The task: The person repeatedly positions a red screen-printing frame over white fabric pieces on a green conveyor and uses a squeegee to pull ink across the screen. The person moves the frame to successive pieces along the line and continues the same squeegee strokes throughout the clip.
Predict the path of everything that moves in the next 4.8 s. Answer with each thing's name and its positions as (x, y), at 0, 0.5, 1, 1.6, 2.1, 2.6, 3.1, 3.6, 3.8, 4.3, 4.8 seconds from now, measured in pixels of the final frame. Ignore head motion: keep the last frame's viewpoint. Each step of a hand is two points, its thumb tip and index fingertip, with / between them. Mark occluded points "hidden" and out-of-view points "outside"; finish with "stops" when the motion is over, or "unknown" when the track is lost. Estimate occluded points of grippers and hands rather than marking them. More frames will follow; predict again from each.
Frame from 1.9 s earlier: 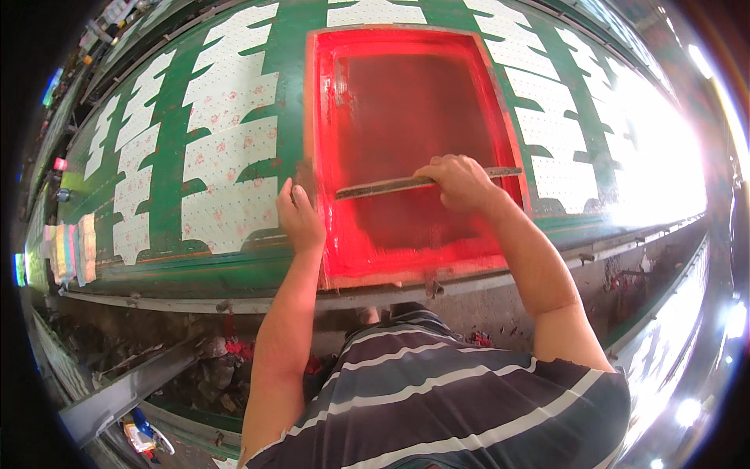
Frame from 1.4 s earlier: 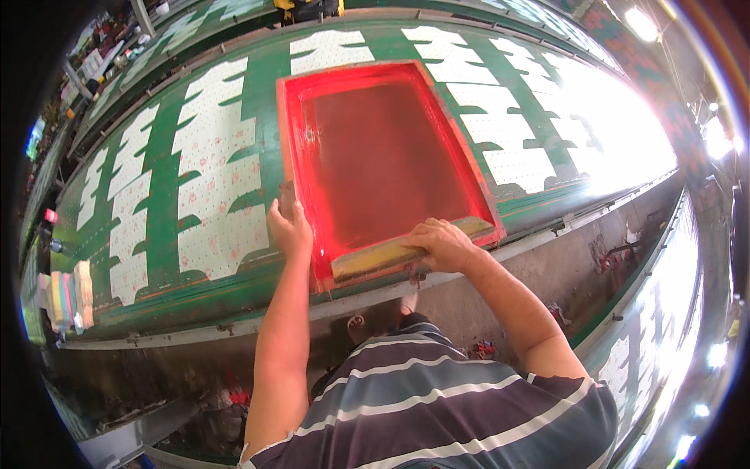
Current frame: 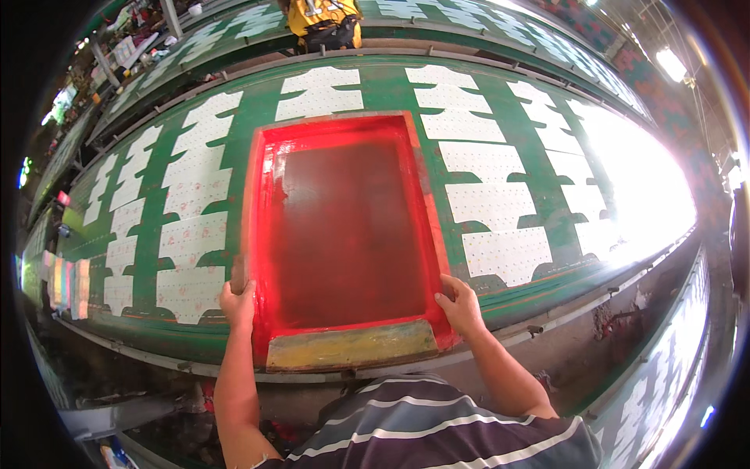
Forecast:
red screen-printing frame: (342, 232) (357, 220) (448, 209) (483, 208) (488, 211) (488, 218) stops
wooden squeegee: (352, 346) (352, 346) (352, 346) (352, 346) (352, 346) (499, 301) (515, 304) (500, 252) (489, 208) (468, 136) (472, 136)
left hand: (251, 281)/(239, 282) (249, 272)/(243, 271) (364, 260)/(350, 258) (422, 259)/(410, 260) (426, 259)/(409, 261) (432, 253)/(408, 257) (441, 250)/(414, 238) (439, 256)/(415, 245) (439, 259)/(416, 248) (440, 263)/(413, 256) (438, 263)/(411, 258)
right hand: (436, 297)/(442, 277) (453, 282)/(455, 267) (534, 262)/(536, 253) (563, 260)/(563, 252) (555, 283)/(560, 262) (531, 308)/(521, 291) (530, 313)/(518, 299) (516, 258)/(502, 242) (502, 212)/(488, 199) (479, 136)/(463, 129) (481, 136)/(471, 136)

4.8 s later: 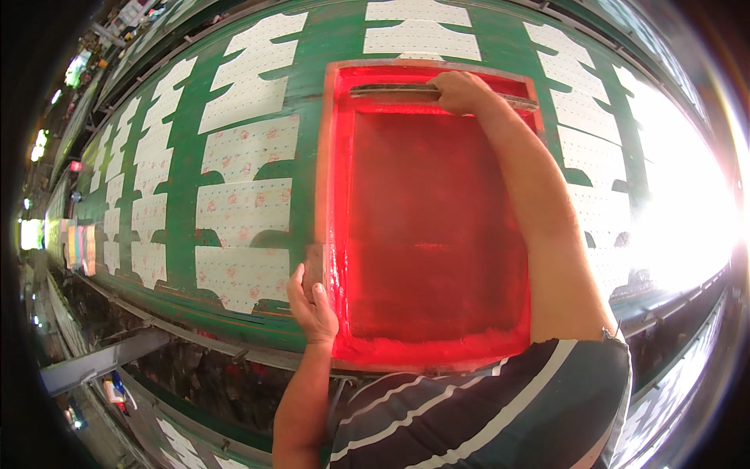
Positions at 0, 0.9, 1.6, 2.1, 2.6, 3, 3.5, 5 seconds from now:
red screen-printing frame: (434, 213) (434, 213) (439, 204) (443, 217) (441, 213) (467, 213) (563, 215) (593, 224)
wooden squeegee: (445, 94) (445, 331) (439, 354) (443, 353) (443, 353) (443, 353) (443, 353) (586, 316)
left hand: (317, 283)/(300, 265) (321, 257)/(306, 241) (322, 249)/(299, 241) (313, 249)/(295, 253) (318, 259)/(301, 263) (322, 260)/(311, 258) (468, 264)/(453, 261) (526, 258)/(503, 264)
right hand: (445, 98)/(432, 96) (440, 345)/(426, 328) (471, 374)/(476, 357) (533, 320)/(546, 299) (523, 304)/(531, 286) (548, 307)/(556, 288) (612, 286)/(616, 275) (601, 333)/(600, 323)

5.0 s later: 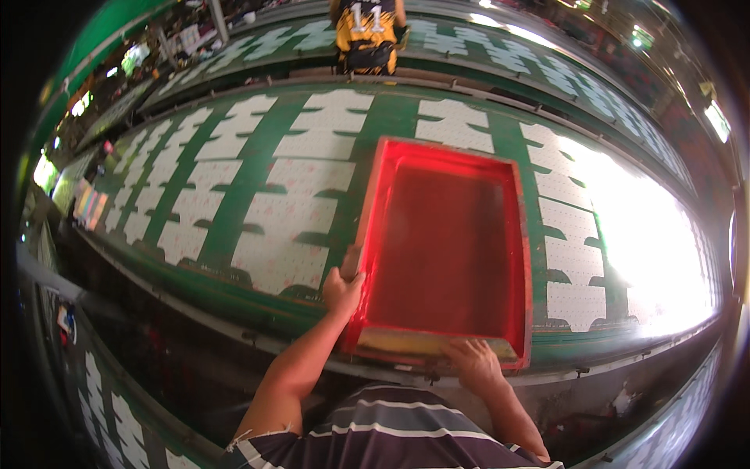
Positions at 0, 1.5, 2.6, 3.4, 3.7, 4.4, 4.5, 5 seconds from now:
wooden squeegee: (438, 346) (453, 215) (455, 196) (444, 342) (438, 351) stops
left hand: (363, 274)/(343, 277) (349, 278)/(337, 266) (346, 275)/(336, 268) (358, 265)/(340, 251) (358, 266)/(336, 252) (343, 267)/(331, 266) (343, 269)/(330, 268) (343, 273)/(331, 272)
right hand: (455, 364)/(444, 347) (455, 224)/(442, 209) (458, 198)/(447, 195) (443, 354)/(431, 337) (425, 372)/(427, 347) (515, 333)/(525, 313) (509, 328)/(520, 309) (516, 319)/(520, 308)

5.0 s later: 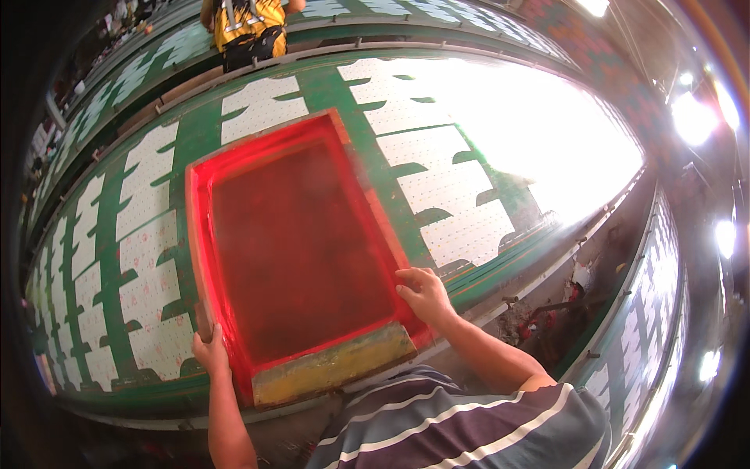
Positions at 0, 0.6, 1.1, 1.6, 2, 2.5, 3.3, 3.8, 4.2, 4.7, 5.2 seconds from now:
red screen-printing frame: (300, 252) (373, 208) (437, 198) (444, 195) (441, 202) stops
wooden squeegee: (334, 366) (334, 366) (334, 366) (334, 366) (475, 294) (492, 267) (476, 240) (417, 146) (406, 114) (423, 143) (480, 236)
left hand: (215, 324)/(208, 327) (284, 285)/(276, 288) (372, 266)/(361, 270) (381, 264)/(367, 269) (384, 262)/(370, 268) (394, 249)/(365, 249) (393, 257)/(369, 250) (398, 265)/(370, 264) (398, 269)/(372, 270) (390, 266)/(368, 267) (390, 254)/(366, 252)
right hand: (397, 290)/(398, 274) (473, 240)/(473, 230) (519, 227)/(517, 221) (524, 226)/(522, 218) (516, 296)/(502, 282) (502, 276)/(487, 266) (482, 247)/(466, 236) (426, 149)/(409, 142) (415, 115)/(399, 112) (429, 142)/(419, 144) (484, 237)/(470, 234)

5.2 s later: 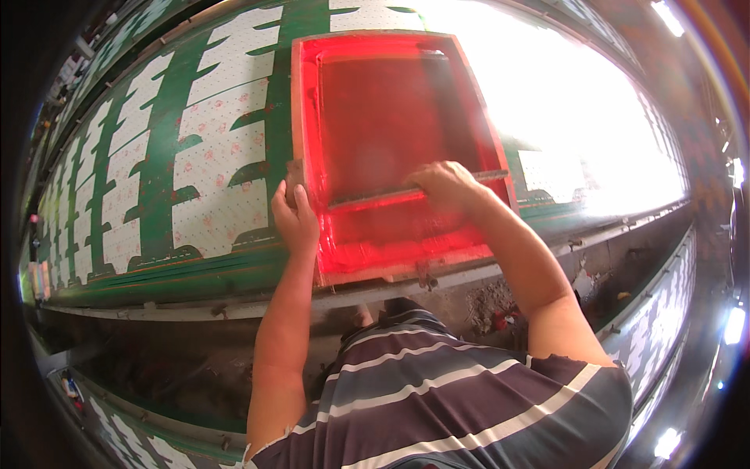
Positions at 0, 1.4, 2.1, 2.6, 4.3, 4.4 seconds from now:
red screen-printing frame: (396, 150) (396, 150) (429, 130) (508, 135) (526, 147) (526, 147)
wooden squeegee: (418, 191) (448, 247) (448, 247) (448, 247) (577, 221) (576, 224)
left hand: (299, 187)/(283, 182) (290, 196)/(278, 202) (316, 174)/(306, 174) (453, 167)/(438, 168) (473, 130)/(465, 134) (473, 130)/(466, 132)
right hand: (424, 194)/(408, 186) (491, 208)/(494, 190) (528, 187)/(527, 177) (582, 185)/(580, 179) (573, 232)/(566, 218) (573, 234)/(566, 221)

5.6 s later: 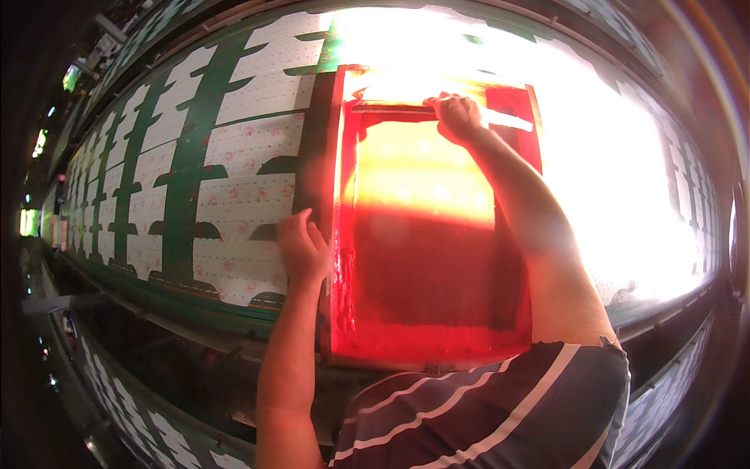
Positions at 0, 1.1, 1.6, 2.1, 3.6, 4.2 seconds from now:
red screen-printing frame: (434, 213) (434, 213) (434, 213) (434, 213) (442, 212) (542, 193)
wooden squeegee: (443, 114) (447, 218) (443, 337) (433, 351) stops
left hand: (310, 224)/(309, 210) (312, 213)/(312, 201) (357, 330)/(364, 323) outside (311, 250)/(298, 241) (439, 250)/(426, 236)
right hand: (446, 114)/(426, 105) (455, 224)/(433, 212) (440, 346)/(429, 332) (448, 386)/(447, 368) (522, 310)/(527, 287) (606, 286)/(607, 273)

